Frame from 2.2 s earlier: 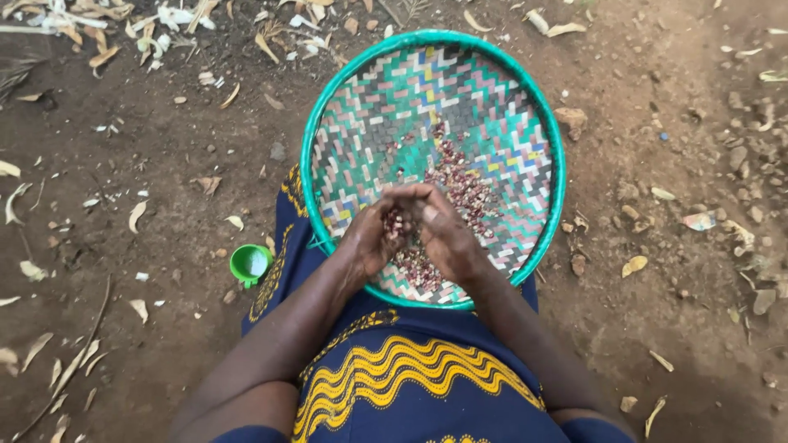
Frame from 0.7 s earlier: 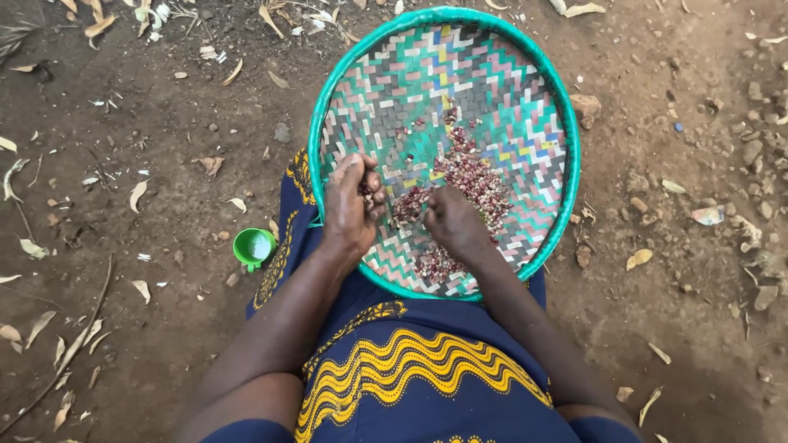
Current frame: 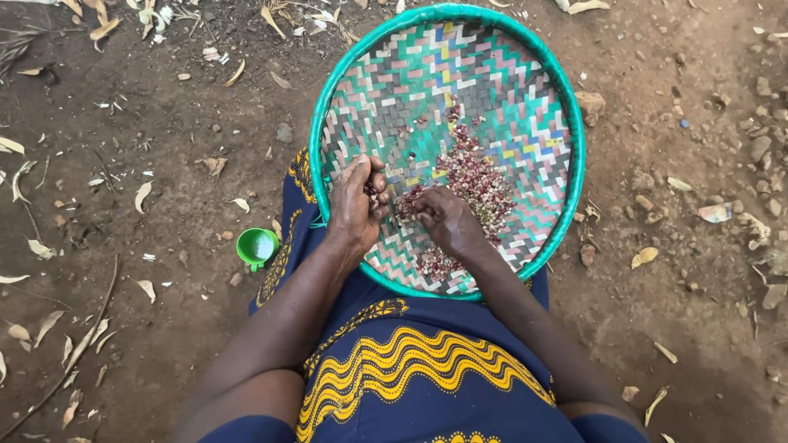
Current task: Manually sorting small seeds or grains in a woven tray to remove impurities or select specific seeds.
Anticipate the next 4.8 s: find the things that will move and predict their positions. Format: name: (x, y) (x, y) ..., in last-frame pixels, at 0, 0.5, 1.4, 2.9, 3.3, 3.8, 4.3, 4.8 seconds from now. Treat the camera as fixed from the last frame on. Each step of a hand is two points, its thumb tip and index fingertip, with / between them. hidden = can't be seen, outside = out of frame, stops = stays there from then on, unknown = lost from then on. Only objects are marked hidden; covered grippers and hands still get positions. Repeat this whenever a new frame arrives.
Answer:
right hand: (422, 218)/(416, 210) (424, 221)/(417, 213) (420, 218)/(411, 206) (420, 219)/(420, 213) (430, 209)/(425, 199) (399, 216)/(400, 209) (430, 195)/(428, 188) (420, 204)/(418, 199)

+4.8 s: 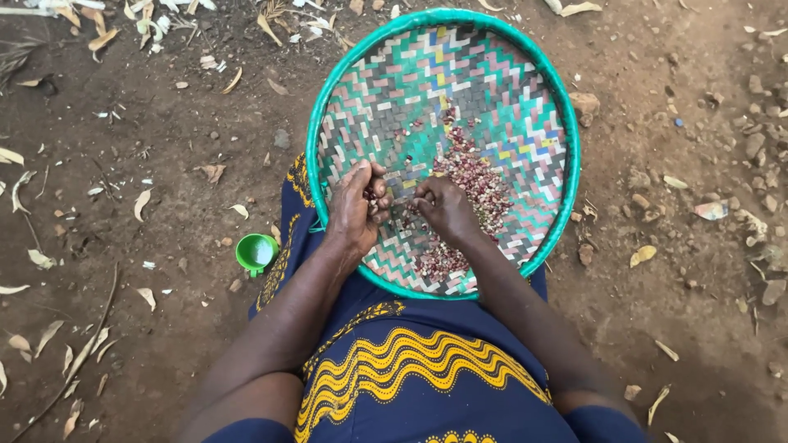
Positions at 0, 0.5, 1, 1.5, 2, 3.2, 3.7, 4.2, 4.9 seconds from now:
handful of red beans: (369, 196) (363, 196) (362, 195) (364, 196) (365, 196) (368, 201) (417, 236) (387, 216) (384, 210)
left hand: (361, 163)/(378, 171) (357, 162)/(373, 170) (356, 161)/(372, 169) (359, 162)/(375, 170) (360, 163)/(376, 171) (363, 164)/(379, 173) (416, 196)/(438, 214) (385, 180)/(393, 189) (382, 177)/(392, 185)
right hand: (419, 206)/(417, 201) (460, 233)/(457, 226) (453, 257)/(450, 252) (449, 222)/(447, 228) (432, 240)/(434, 233) (425, 232)/(426, 225) (451, 208)/(437, 208) (432, 263)/(440, 231) (445, 242)/(441, 236)

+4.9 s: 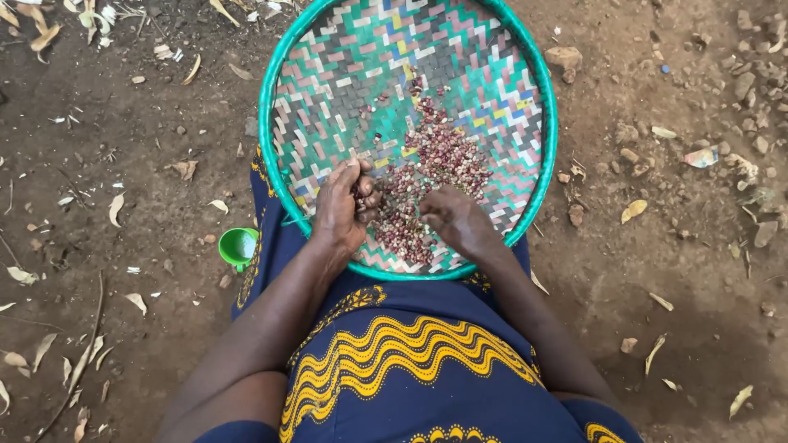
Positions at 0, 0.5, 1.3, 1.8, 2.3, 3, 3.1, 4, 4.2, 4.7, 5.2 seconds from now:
left hand: (352, 160)/(364, 167) (351, 159)/(364, 167) (336, 158)/(351, 164) (341, 160)/(356, 165) stops
right hand: (428, 221)/(423, 215) (428, 221)/(426, 218) (433, 228)/(433, 222) (400, 221)/(393, 214) (404, 210)/(406, 203) (407, 220)/(405, 218) (404, 226)/(395, 218) (415, 233)/(406, 222) (412, 237)/(404, 224) (427, 208)/(421, 203) (408, 240)/(403, 233)

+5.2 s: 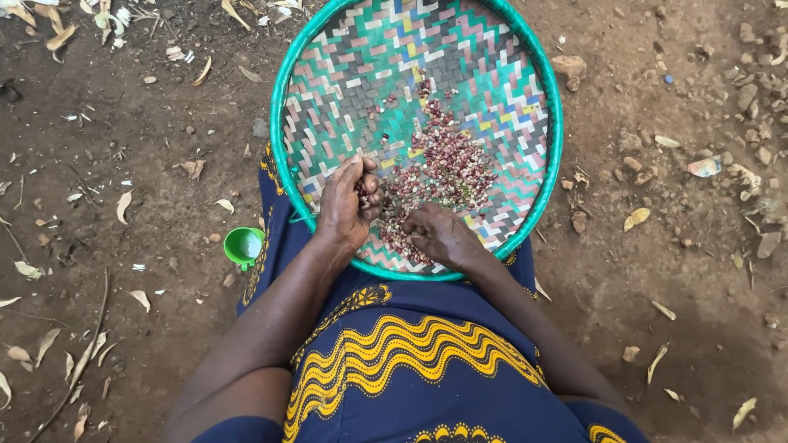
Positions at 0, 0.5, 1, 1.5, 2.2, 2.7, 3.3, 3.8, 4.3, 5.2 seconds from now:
handful of red beans: (362, 192) (363, 191) (362, 193) (363, 192) (389, 223) (371, 200) stops
left hand: (355, 158)/(369, 164) (355, 158)/(369, 165) (355, 158)/(369, 166) (357, 157)/(369, 165) (397, 152)/(415, 196) (371, 165)/(381, 176) stops
right hand: (413, 240)/(409, 233) (433, 221)/(424, 218) (426, 230)/(420, 226) (422, 247)/(412, 239) (395, 223)/(381, 199) (467, 193)/(456, 187) (461, 196)/(463, 193) (452, 187)/(446, 184) (448, 186)/(443, 173) (432, 189)/(428, 182)

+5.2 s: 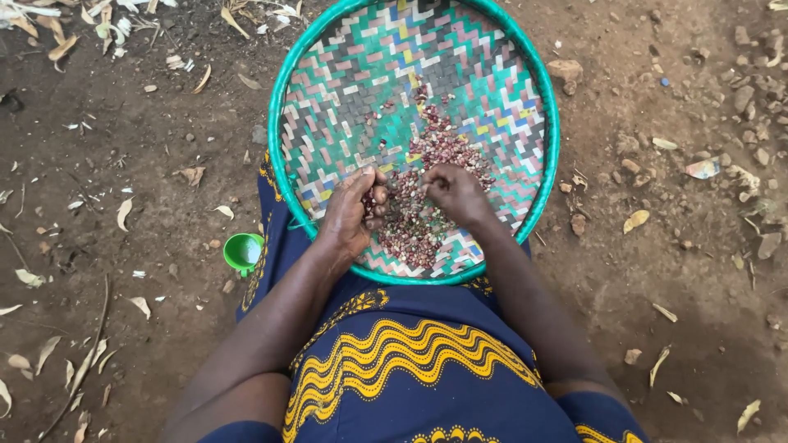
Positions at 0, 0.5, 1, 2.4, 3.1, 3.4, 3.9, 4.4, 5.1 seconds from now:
right hand: (429, 194)/(425, 187) (436, 184)/(434, 182) (415, 204)/(415, 198) (393, 215)/(374, 195) (399, 266)/(400, 224) (442, 188)/(438, 181) (437, 195)/(440, 189) (453, 159)/(451, 150) (438, 166)/(432, 155)

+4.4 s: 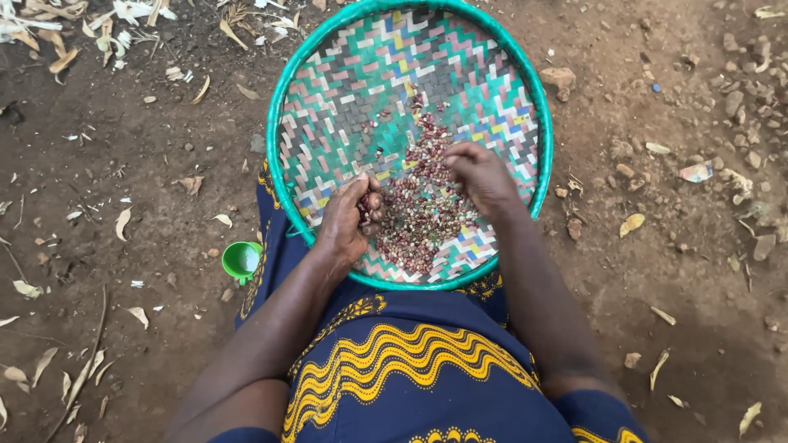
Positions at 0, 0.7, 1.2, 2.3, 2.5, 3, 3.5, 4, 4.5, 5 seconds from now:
handful of red beans: (364, 208) (362, 209) (364, 207) (363, 207) (366, 209) (357, 204) (353, 200) (351, 199) stops
left hand: (362, 177)/(374, 186) (360, 176)/(373, 187) (361, 176)/(374, 186) (360, 174)/(373, 185) (361, 178)/(377, 189) (349, 171)/(363, 180) (341, 168)/(357, 177) (341, 168)/(355, 177) (332, 168)/(349, 176) (332, 167)/(348, 175)
right hand: (450, 163)/(448, 155) (436, 170)/(430, 160) (421, 177)/(421, 178) (415, 180)/(418, 181) (427, 166)/(425, 166) (405, 179)/(398, 167) (393, 202)/(392, 191) (403, 192)/(398, 184) (402, 202)/(397, 192) (403, 191)/(403, 189)

